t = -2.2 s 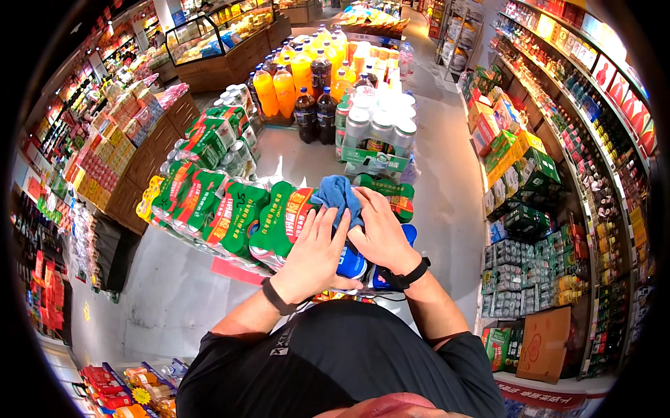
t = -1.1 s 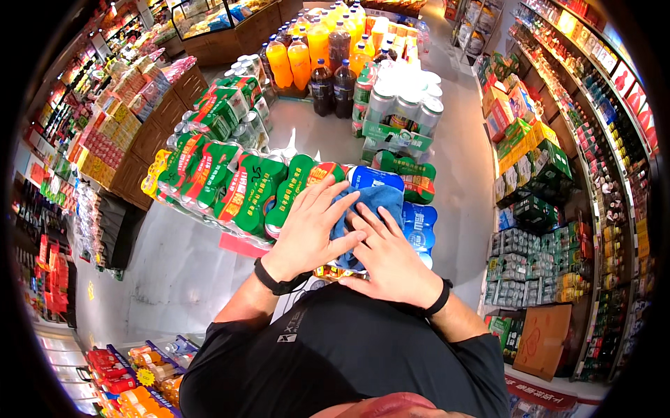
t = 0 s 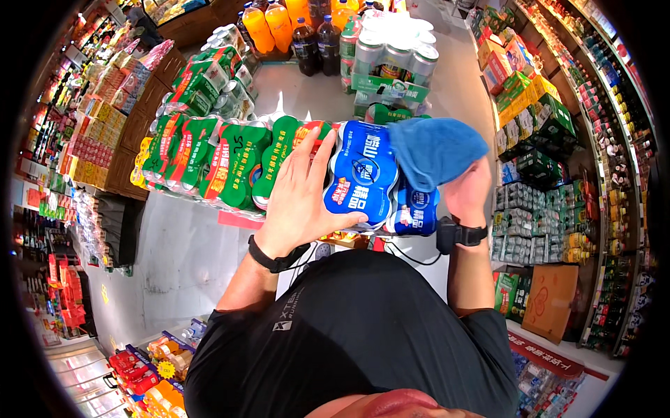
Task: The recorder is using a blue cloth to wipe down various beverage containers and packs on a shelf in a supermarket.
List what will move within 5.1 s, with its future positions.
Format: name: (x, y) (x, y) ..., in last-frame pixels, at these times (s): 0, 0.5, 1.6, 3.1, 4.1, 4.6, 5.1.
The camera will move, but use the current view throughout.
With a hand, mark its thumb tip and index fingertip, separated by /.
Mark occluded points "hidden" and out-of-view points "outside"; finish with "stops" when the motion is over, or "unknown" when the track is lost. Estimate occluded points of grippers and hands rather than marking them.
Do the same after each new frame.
blue cloth: (432, 149) (410, 161) (439, 148) (394, 213) hidden hidden (217, 319)
left hand: (361, 213)/(332, 132) (363, 212)/(347, 150) (367, 205)/(351, 148) (371, 218)/(378, 186) (345, 166)/(348, 151) (314, 176)/(307, 151) (302, 165)/(305, 150)
right hand: (468, 142)/(454, 127) (397, 177)/(411, 142) (429, 157)/(430, 138) (365, 228)/(354, 207) (323, 207)/(308, 197) (297, 199)/(282, 178) (301, 189)/(289, 171)

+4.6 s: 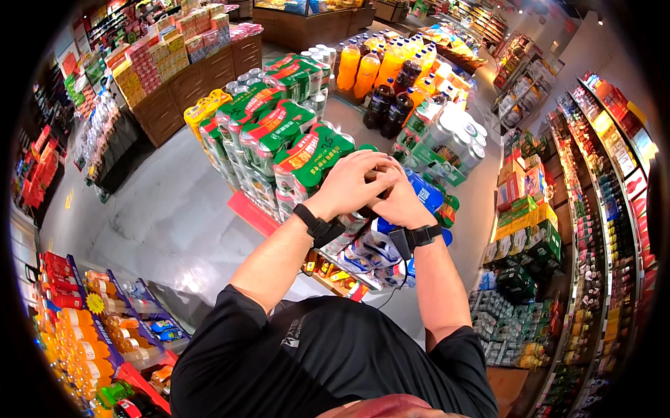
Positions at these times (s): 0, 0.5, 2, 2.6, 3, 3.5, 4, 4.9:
left hand: (391, 178)/(390, 161) (386, 167)/(386, 160) (381, 178)/(384, 140) (350, 132)/(353, 129) (360, 134)/(362, 135) (382, 154)/(376, 155) (422, 209)/(402, 191) (421, 203)/(417, 202)
right hand: (362, 192)/(357, 172) (367, 187)/(364, 170) (390, 146)/(383, 140) (359, 177)/(362, 157) (392, 152)/(382, 145) (436, 144)/(416, 137) (441, 128)/(424, 123) (420, 123)/(416, 123)

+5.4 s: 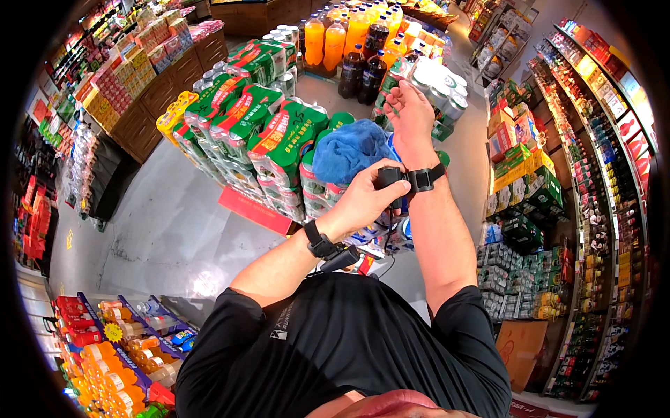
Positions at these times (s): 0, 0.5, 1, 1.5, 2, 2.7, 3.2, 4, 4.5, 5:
blue cloth: (348, 150) (348, 150) (348, 150) (348, 150) (348, 150) (348, 150) (348, 150) (306, 138) (246, 119) (257, 166)
left hand: (407, 182)/(406, 173) (406, 175)/(403, 177) (406, 176)/(404, 172) (396, 175)/(398, 171) (392, 171)/(403, 162) (386, 164)/(388, 167) (350, 138)/(347, 119) (326, 158)/(332, 135) (253, 110)/(254, 98) (309, 174)/(301, 139)
right hand: (403, 80)/(400, 81) (398, 78)/(394, 82) (402, 79)/(398, 80) (405, 78)/(400, 81) (407, 73)/(404, 75) (410, 80)/(407, 86) (352, 115)/(348, 109) (344, 155)/(342, 128) (284, 118)/(278, 113) (327, 150)/(314, 139)

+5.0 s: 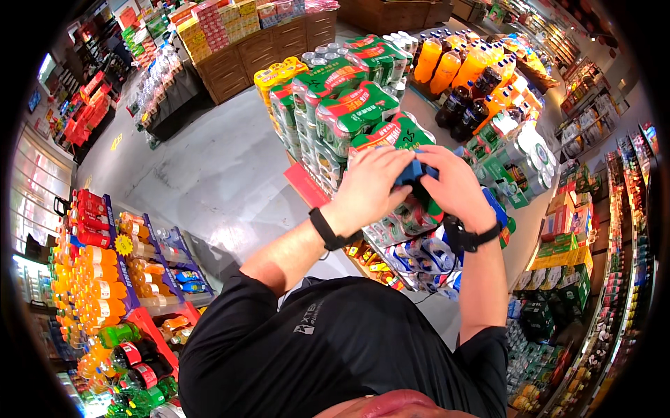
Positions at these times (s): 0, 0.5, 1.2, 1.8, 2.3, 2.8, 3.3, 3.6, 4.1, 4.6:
blue cloth: (415, 171) (514, 207) (565, 306) (579, 325) (595, 285) (599, 257) (597, 258) (599, 253) (613, 241) (600, 254)
left hand: (405, 187)/(412, 152) (443, 230)/(467, 217) (506, 283)/(513, 275) (551, 276)/(547, 281) (574, 270)/(572, 268) (575, 244)/(574, 243) (573, 238)/(571, 239) (576, 238)/(571, 234) (605, 237)/(605, 234) (586, 244)/(586, 244)
right hand: (427, 172)/(419, 156) (479, 237)/(478, 218) (518, 301)/(518, 292) (534, 333)/(534, 319) (560, 300)/(557, 299) (574, 277)/(569, 276) (579, 270)/(575, 272) (587, 265)/(584, 265) (605, 269)/(604, 269) (583, 266)/(581, 269)

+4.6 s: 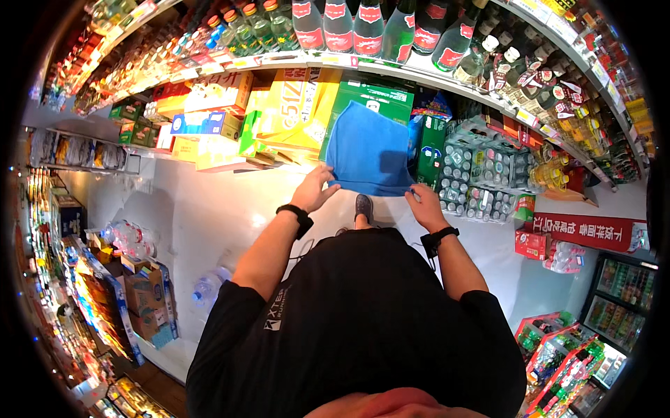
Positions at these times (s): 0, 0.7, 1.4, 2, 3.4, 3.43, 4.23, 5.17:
blue cloth: (368, 153) (377, 135) (367, 90) (357, 120) (367, 109) (367, 109) (359, 145) (357, 124)
left hand: (338, 184)/(331, 177) (330, 168)/(329, 154) (303, 62)/(304, 59) (301, 140)/(304, 138) (345, 130)/(343, 102) (348, 133)/(346, 104) (348, 187)/(352, 157) (351, 172)/(352, 138)
right hand: (407, 190)/(410, 185) (419, 163)/(427, 156) (443, 92)/(446, 99) (391, 161)/(397, 158) (376, 126)/(380, 109) (370, 129)/(374, 110) (370, 192)/(362, 163) (360, 144)/(361, 125)

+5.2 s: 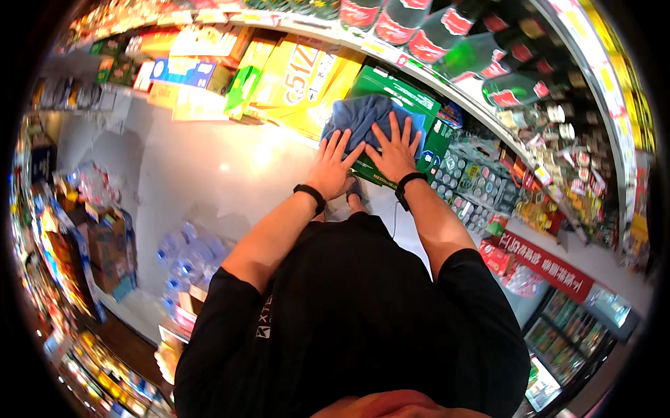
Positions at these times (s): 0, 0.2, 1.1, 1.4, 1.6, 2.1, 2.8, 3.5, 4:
blue cloth: (372, 123) (372, 114) (401, 84) (409, 76) (393, 89) (391, 114) (293, 120) (277, 92) (300, 59)
left hand: (351, 177)/(364, 141) (366, 169)/(369, 128) (392, 151)/(378, 116) (391, 151)/(377, 116) (390, 149)/(376, 113) (379, 154)/(374, 118) (279, 112)/(269, 107) (263, 124)/(262, 105) (265, 121)/(259, 94)
right hand: (368, 146)/(373, 124) (375, 133)/(378, 112) (418, 57)/(422, 49) (387, 80)/(396, 69) (386, 118)/(391, 92) (387, 177)/(394, 143) (320, 142)/(306, 127) (282, 134)/(282, 107) (291, 77)/(291, 53)

